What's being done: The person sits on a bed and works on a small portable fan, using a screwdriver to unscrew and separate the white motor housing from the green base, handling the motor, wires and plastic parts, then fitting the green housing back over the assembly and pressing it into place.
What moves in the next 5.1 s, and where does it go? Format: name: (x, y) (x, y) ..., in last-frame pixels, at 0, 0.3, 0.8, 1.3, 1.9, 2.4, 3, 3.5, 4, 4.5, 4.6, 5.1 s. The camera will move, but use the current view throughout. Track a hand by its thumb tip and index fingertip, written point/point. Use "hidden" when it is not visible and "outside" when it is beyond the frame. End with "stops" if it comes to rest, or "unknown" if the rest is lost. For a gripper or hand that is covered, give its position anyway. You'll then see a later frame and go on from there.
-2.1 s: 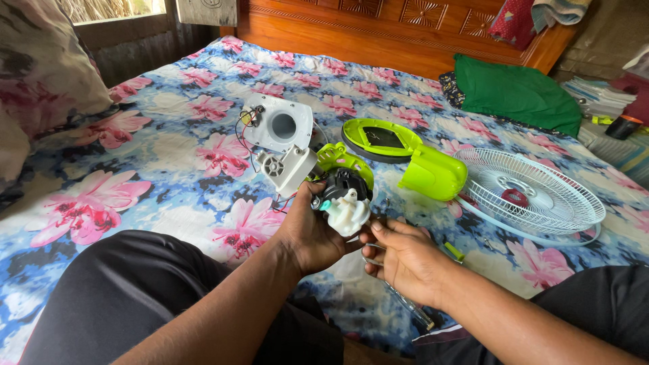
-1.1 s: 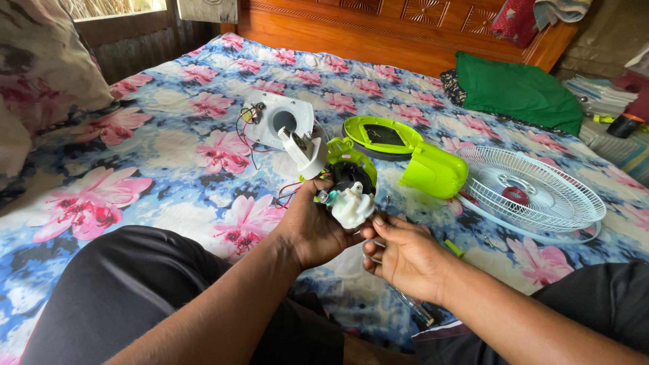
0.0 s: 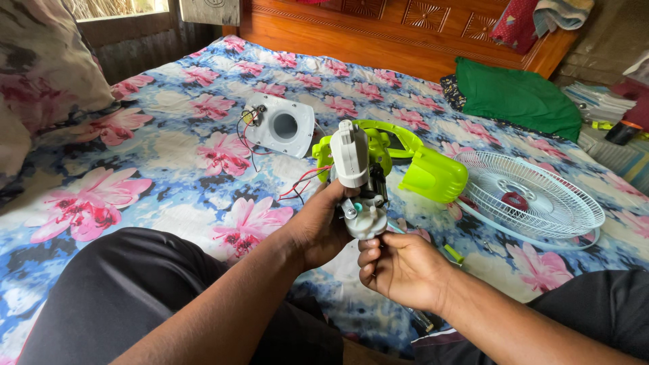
fan motor assembly with green plate, white bracket and wires: (359, 185) (362, 188) (361, 189) (362, 190) (347, 203) (360, 222) (356, 219) (364, 222) (360, 224) stops
left hand: (357, 181)/(374, 184) (362, 182)/(369, 178) (361, 183)/(371, 182) (362, 181)/(373, 182) (358, 219)/(334, 194) (364, 228)/(338, 216) (352, 200)/(366, 233) (343, 205)/(337, 231) (303, 175)/(304, 185) (277, 174)/(287, 183) (265, 173)/(281, 176) (201, 150)/(221, 152)
right hand: (378, 232)/(371, 236) (377, 238)/(371, 240) (376, 237)/(368, 238) (373, 239)/(369, 243) (412, 204)/(397, 214) (408, 205)/(397, 209) (393, 214)/(383, 212) (365, 219)/(371, 209) (367, 228)/(375, 214) stops

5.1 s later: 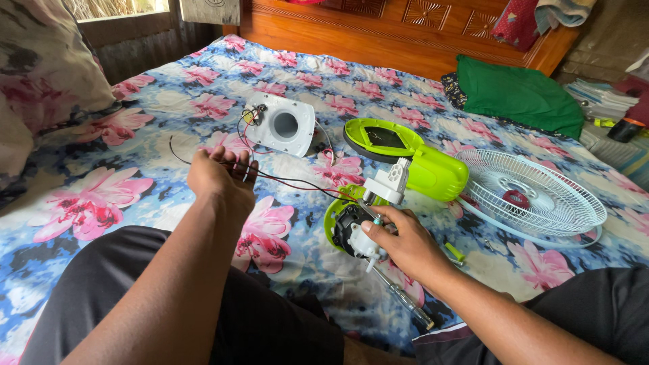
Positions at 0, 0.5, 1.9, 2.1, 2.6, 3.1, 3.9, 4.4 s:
left hand: (202, 149)/(222, 152) (263, 126)/(277, 157) (336, 212)/(328, 210) (331, 214)/(323, 213) (356, 214)/(353, 213) (363, 215)/(355, 224) (371, 218)/(339, 200) (363, 215)/(341, 201)
right hand: (367, 227)/(374, 209) (367, 225)/(376, 209) (366, 226)/(376, 208) (366, 226)/(376, 208) (373, 223)/(368, 216) (380, 220)/(374, 224) (478, 202)/(471, 198) (559, 195)/(545, 191)

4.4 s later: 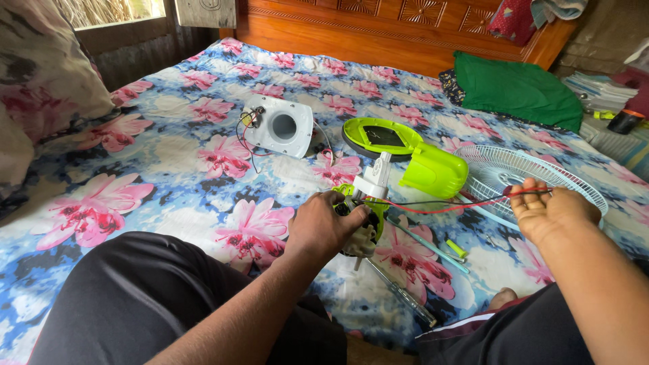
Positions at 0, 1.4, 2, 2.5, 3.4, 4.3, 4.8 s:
clear-handled screwdriver: (403, 294) (403, 294) (403, 294) (403, 294) (403, 294) (422, 283) (408, 204)
left hand: (364, 214)/(341, 201) (355, 209)/(350, 176) (363, 212)/(349, 179) (360, 205)/(347, 196) (364, 221)/(342, 188) (352, 215)/(337, 183) (355, 213)/(342, 183)
right hand: (560, 189)/(546, 185) (568, 129)/(543, 126) (394, 226)/(391, 228) (375, 221)/(372, 225) (378, 228)/(376, 232) (404, 267)/(416, 268) (404, 216)/(408, 211)

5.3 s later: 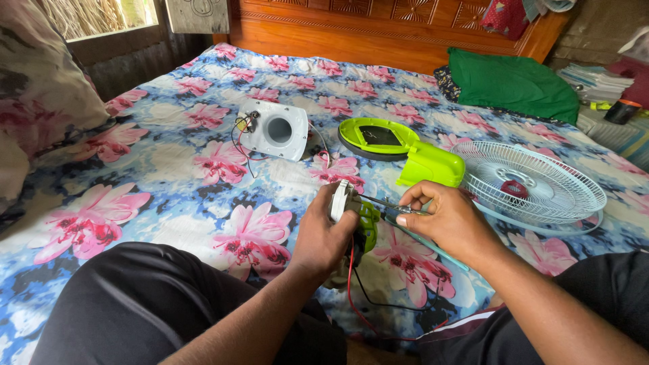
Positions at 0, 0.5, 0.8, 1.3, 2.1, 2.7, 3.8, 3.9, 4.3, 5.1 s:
fan motor assembly with green plate, white bracket and wires: (358, 229) (357, 228) (357, 229) (347, 225) (345, 225) (344, 225) (340, 224) (334, 222) (326, 218) (321, 218)
clear-handled screwdriver: (400, 209) (391, 212) (386, 211) (392, 200) (390, 202) (389, 200) (397, 211) (406, 232) (409, 241) (420, 275)
left hand: (350, 212)/(338, 184) (349, 211)/(340, 184) (348, 215)/(340, 191) (338, 202)/(332, 176) (335, 198)/(333, 185) (331, 200)/(333, 186) (325, 195)/(329, 185) (317, 189)/(322, 180) (300, 186)/(308, 186) (287, 186)/(296, 187)
right hand: (401, 223)/(404, 210) (391, 221)/(395, 220) (395, 214)/(396, 228) (401, 214)/(390, 199) (389, 216)/(384, 197) (390, 216)/(385, 195) (407, 209)/(403, 223) (405, 232)/(402, 229) (335, 290)/(340, 266) (483, 166)/(436, 173)

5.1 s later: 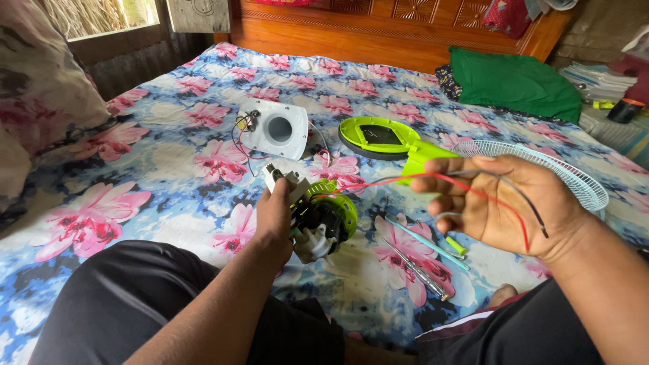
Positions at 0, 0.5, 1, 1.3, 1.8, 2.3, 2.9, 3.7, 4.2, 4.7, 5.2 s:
fan motor assembly with green plate, white bracket and wires: (320, 217) (322, 216) (328, 219) (354, 241) (347, 241) (347, 242) (350, 247) (352, 252) (353, 247) (359, 242) (358, 248)
left hand: (286, 185)/(296, 186) (290, 183)/(297, 187) (295, 184)/(304, 189) (311, 207)/(329, 212) (305, 214)/(334, 214) (315, 225)/(338, 218) (307, 213)/(327, 217) (310, 210)/(327, 216) (309, 205)/(312, 231) (343, 205)/(342, 205) (331, 207)/(337, 204)
right hand: (482, 164)/(435, 172) (468, 135)/(449, 145) (522, 112)/(490, 111) (441, 143)/(421, 148) (356, 210)/(357, 207) (346, 209)/(338, 202) (341, 211)/(339, 213) (339, 226)/(337, 220) (342, 219)/(343, 212) (351, 204)/(352, 198) (348, 213)/(348, 214)

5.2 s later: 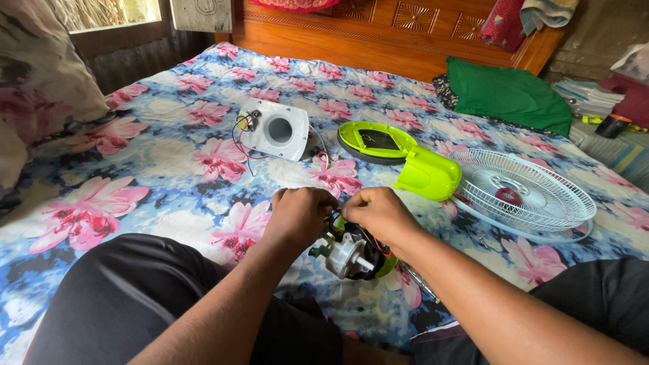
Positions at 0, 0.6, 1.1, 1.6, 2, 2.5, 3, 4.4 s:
fan motor assembly with green plate, white bracket and wires: (355, 249) (351, 254) (350, 252) (348, 255) (349, 255) (348, 255) (356, 255) (356, 264)
left hand: (329, 209)/(336, 206) (328, 213)/(323, 199) (307, 218)/(313, 227) (300, 218)/(307, 226) (300, 219)/(307, 227) (303, 217)/(309, 226) (314, 217)/(320, 223) (300, 214)/(305, 223)
right hand: (346, 214)/(346, 215) (346, 216)/(348, 215) (351, 222)/(355, 221) (341, 229)/(340, 225) (343, 229)/(342, 228) (339, 216)/(338, 219) (338, 226)/(346, 218) (338, 233)/(340, 225)

